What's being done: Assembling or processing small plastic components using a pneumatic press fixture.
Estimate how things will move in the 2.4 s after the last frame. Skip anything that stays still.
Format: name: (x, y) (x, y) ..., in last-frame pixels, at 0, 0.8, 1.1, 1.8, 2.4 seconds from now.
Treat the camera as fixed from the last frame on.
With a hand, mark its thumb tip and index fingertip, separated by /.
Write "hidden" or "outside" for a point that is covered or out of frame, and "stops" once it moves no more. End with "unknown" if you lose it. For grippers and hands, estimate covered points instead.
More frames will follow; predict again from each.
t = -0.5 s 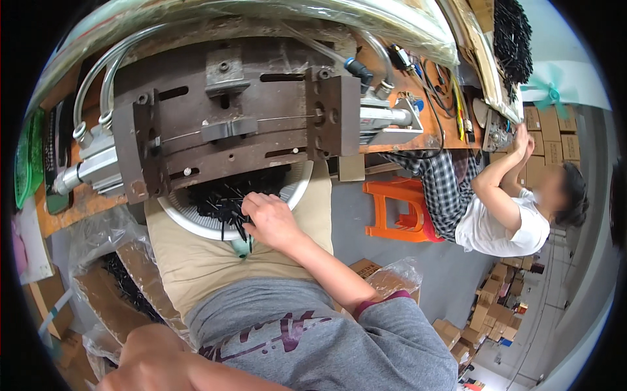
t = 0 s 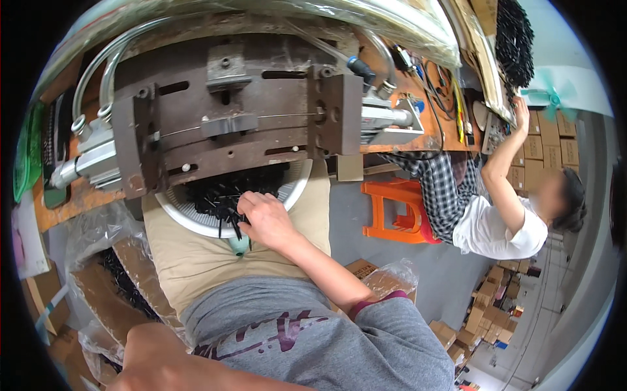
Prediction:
white round plastic basket: (233, 198) (231, 201) (236, 200) (251, 175) (242, 195)
bunch of small black plastic parts: (223, 201) (233, 208) (214, 190) (227, 190) (227, 190)
left hand: (329, 212)/(381, 200) (210, 262)/(211, 248) (214, 239)/(217, 230) (210, 243)/(211, 231) (221, 246)/(225, 234)
right hand: (244, 224)/(245, 213) (262, 223)/(260, 220) (232, 201)/(228, 192) (210, 225)/(210, 222) (228, 231)/(226, 224)

